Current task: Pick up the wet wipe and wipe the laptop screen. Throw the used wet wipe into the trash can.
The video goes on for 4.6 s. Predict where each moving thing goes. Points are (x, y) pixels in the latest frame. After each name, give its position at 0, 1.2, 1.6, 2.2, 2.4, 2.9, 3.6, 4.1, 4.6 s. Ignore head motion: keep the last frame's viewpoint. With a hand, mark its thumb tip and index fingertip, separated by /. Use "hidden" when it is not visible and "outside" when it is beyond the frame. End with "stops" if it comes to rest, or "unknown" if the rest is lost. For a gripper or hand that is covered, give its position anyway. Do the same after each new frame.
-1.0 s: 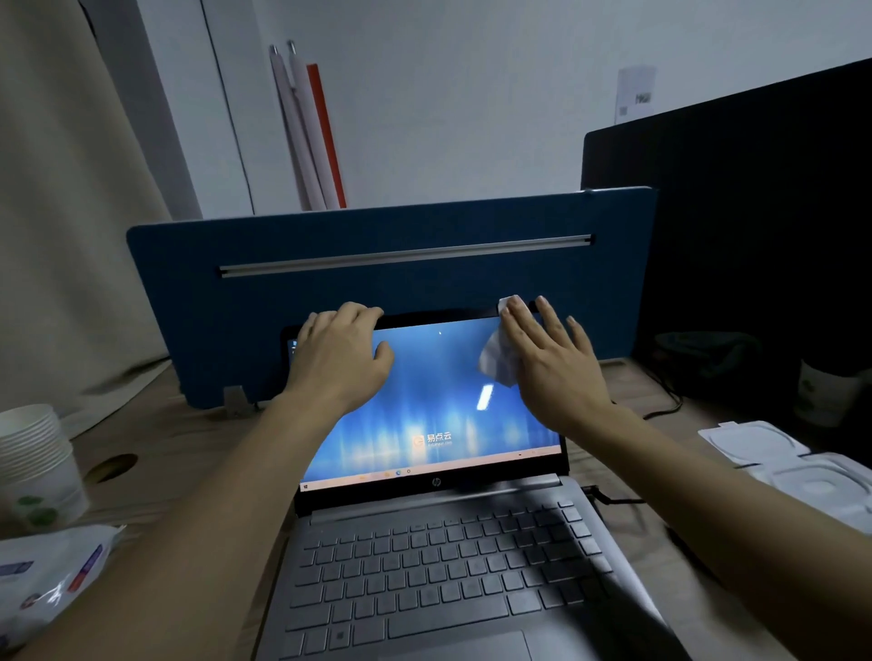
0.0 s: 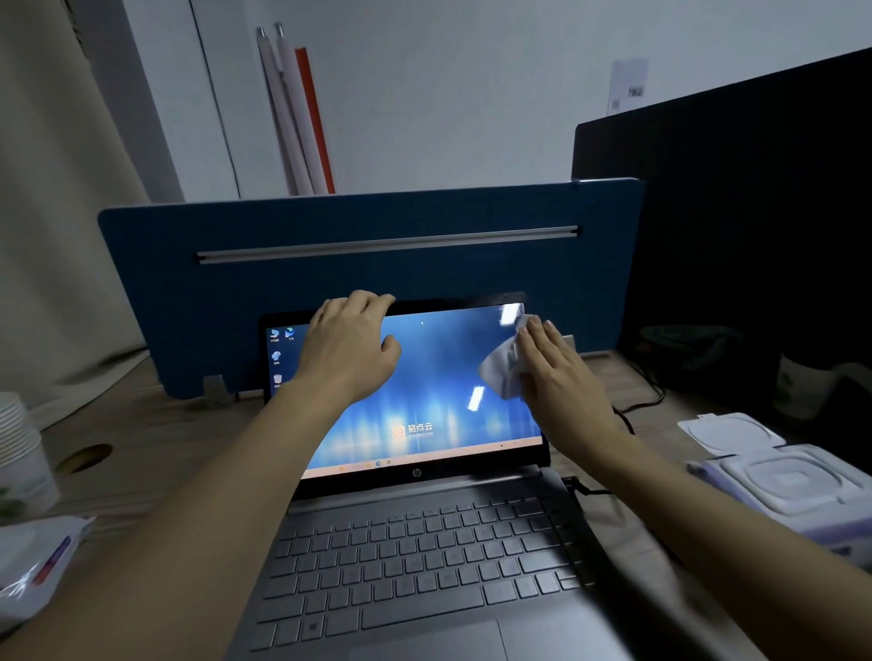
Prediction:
white wet wipe: (507, 363) (517, 444) (505, 466) (410, 464) (420, 472) (465, 534) (686, 636) outside outside
left hand: (388, 334)/(386, 297) (388, 351)/(382, 294) (379, 356)/(375, 297) (338, 431)/(347, 384) (389, 464)/(398, 439) (456, 531)/(449, 507) (660, 636)/(648, 603) outside outside
right hand: (534, 374)/(527, 323) (541, 440)/(536, 431) (528, 451)/(528, 453) (432, 458)/(433, 459) (440, 470)/(442, 476) (467, 523)/(475, 525) (684, 630)/(674, 604) outside outside

